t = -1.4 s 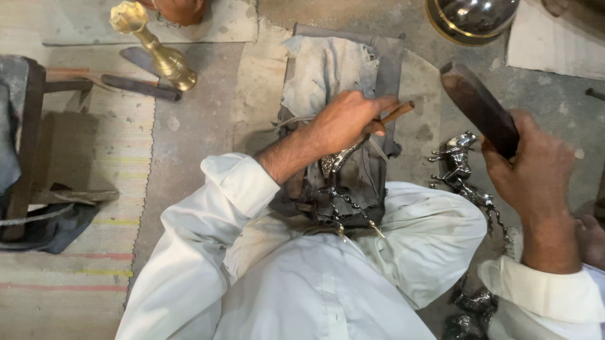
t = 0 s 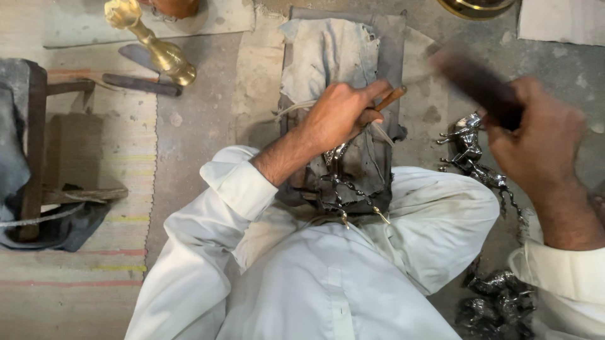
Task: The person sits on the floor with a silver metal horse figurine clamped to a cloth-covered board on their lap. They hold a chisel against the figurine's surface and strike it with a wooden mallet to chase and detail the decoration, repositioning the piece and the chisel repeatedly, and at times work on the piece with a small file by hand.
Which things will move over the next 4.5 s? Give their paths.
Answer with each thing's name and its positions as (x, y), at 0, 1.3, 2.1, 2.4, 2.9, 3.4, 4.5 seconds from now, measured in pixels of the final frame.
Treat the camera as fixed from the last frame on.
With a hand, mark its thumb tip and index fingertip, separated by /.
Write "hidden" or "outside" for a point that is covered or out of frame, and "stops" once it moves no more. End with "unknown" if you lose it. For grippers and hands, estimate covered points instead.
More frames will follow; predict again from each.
dark wooden mallet stick: (484, 93) (475, 104) (470, 118) (455, 123) (440, 130) (468, 121) (468, 108)
thin orange-brown chisel: (388, 100) (379, 111) (377, 118) (373, 119) (365, 124) stops
left hand: (384, 118)/(386, 91) (375, 124)/(378, 102) (351, 129)/(374, 112) (347, 130)/(370, 113) (346, 133)/(367, 115) (349, 131)/(363, 117) (356, 131)/(360, 118)
right hand: (486, 116)/(502, 102) (487, 134)/(496, 120) (485, 139)/(495, 127) (491, 148)/(493, 132) (488, 151)/(490, 136) (490, 149)/(490, 132) (494, 144)/(493, 129)

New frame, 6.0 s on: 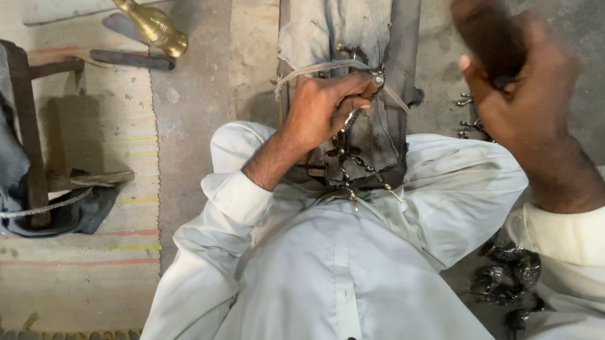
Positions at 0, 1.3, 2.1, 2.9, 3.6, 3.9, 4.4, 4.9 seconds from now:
dark wooden mallet stick: (493, 42) (556, 33) (449, 73) (421, 158) (428, 144) (458, 119) (489, 109) (477, 108)
thin orange-brown chisel: (372, 87) (363, 89) (367, 89) (309, 80) (408, 73) (410, 78) stops
left hand: (363, 102)/(372, 77) (362, 106)/(362, 83) (361, 105)/(360, 84) (320, 100)/(316, 80) (393, 88)/(411, 59) (390, 91)/(410, 68) stops
right hand: (483, 78)/(487, 69) (517, 70)/(527, 49) (513, 99)/(507, 76) (399, 169)/(405, 160) (407, 159)/(414, 145) (431, 137)/(446, 123) (461, 126)/(480, 112) (473, 127)/(495, 111)

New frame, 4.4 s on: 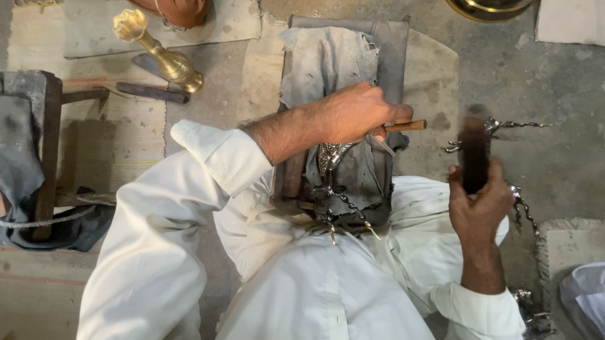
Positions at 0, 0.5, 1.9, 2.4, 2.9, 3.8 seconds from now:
dark wooden mallet stick: (475, 156) (463, 154) (491, 168) (457, 161) (447, 179) (464, 182)
thin orange-brown chisel: (402, 127) (401, 126) (400, 134) (400, 133) (401, 130) (397, 142)
left hand: (383, 137)/(402, 117) (384, 137)/(401, 115) (382, 143)/(398, 123) (384, 142)/(403, 121) (387, 143)/(403, 118) (381, 146)/(398, 129)
right hand: (449, 170)/(466, 158) (461, 172)/(479, 158) (453, 178)/(472, 172) (458, 183)/(474, 171) (424, 199)/(437, 184) (442, 192)/(466, 183)

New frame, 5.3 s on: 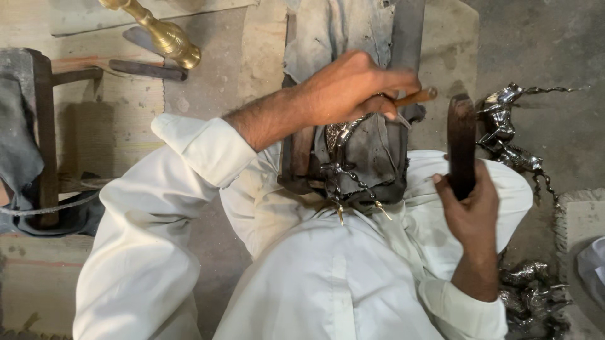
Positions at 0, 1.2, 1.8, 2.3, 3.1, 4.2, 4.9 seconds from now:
dark wooden mallet stick: (461, 153) (460, 167) (449, 164) (456, 164) (480, 189) (468, 183) (443, 176)
thin orange-brown chisel: (411, 99) (406, 123) (405, 122) (408, 110) (407, 127) (412, 131) (403, 122)
left hand: (395, 118)/(410, 92) (384, 119)/(415, 107) (383, 118)/(415, 107) (393, 123)/(411, 100) (386, 125)/(408, 110) (389, 126)/(409, 115) (390, 119)/(414, 108)
right hand: (435, 178)/(455, 159) (445, 177)/(471, 172) (449, 180)/(478, 172) (431, 181)/(454, 168) (444, 183)/(471, 170) (447, 185)/(483, 180) (446, 193)/(465, 177)

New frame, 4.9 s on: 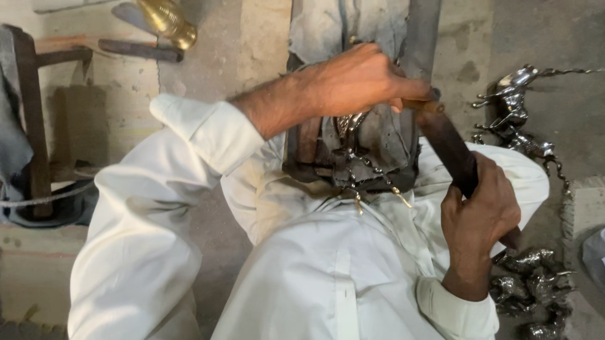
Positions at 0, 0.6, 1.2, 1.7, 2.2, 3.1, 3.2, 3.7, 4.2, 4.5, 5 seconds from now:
dark wooden mallet stick: (458, 162) (396, 214) stops
thin orange-brown chisel: (414, 105) (360, 55) (345, 82) (313, 68) (352, 57) (341, 127) (340, 122) (340, 119) (345, 126) (347, 124) (340, 143)
engraved silver horned animal figurine: (351, 126) (357, 106) (349, 124) (356, 125) (358, 125) (357, 115) stops
grey cord strap loop: (406, 100) (406, 100) (406, 100) (355, 87) (382, 83) (367, 124) (365, 121) (366, 117) (373, 136) (372, 132) (373, 146)
left hand: (400, 102)/(427, 90) (363, 78)/(364, 50) (347, 104)/(352, 86) (320, 84)/(330, 72) (346, 64)/(353, 52) (361, 172)/(346, 116) (362, 169)/(344, 110) (367, 168)/(341, 106) (371, 162)/(348, 129) (373, 162)/(349, 132) (365, 168)/(347, 145)
right hand: (455, 180)/(476, 163) (384, 189)/(395, 164) (389, 173)/(387, 167) (398, 177)/(399, 164) (399, 172)/(400, 165) (393, 165)/(383, 125) (392, 162)/(380, 124) (396, 158)/(386, 117) (396, 153)/(390, 131) (399, 152)/(393, 133) (394, 161)/(393, 147)

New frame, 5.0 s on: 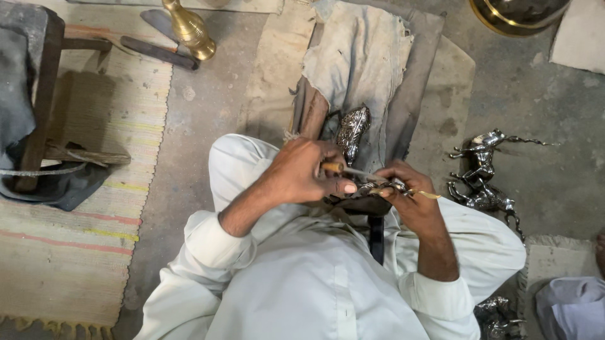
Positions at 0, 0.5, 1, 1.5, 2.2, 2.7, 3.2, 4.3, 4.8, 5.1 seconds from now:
dark wooden mallet stick: (376, 240) (376, 240) (376, 240) (380, 233) (425, 193) (452, 161) (465, 157) (505, 164) (445, 156) (478, 145)
thin orange-brown chisel: (332, 167) (318, 207) (305, 137) (328, 108) (383, 124) (389, 137) (390, 136) (390, 137) (390, 131) (393, 132)
grey cord strap loop: (361, 174) (346, 189) (335, 188) stops
left hand: (351, 193)/(338, 171) (321, 203)/(331, 154) (305, 148)/(312, 134) (337, 121)/(337, 106) (374, 142)/(385, 119) (376, 150)/(393, 129) (376, 150)/(392, 128) (377, 149)/(395, 128) stops
right hand: (377, 192)/(378, 179) (371, 199)/(370, 184) (411, 187)/(408, 172) (383, 173)/(383, 167) (415, 194)/(406, 186) (432, 181)/(448, 169) (453, 173)/(466, 164) (474, 170)/(489, 162) (432, 181)/(442, 171) (457, 165)/(475, 155)

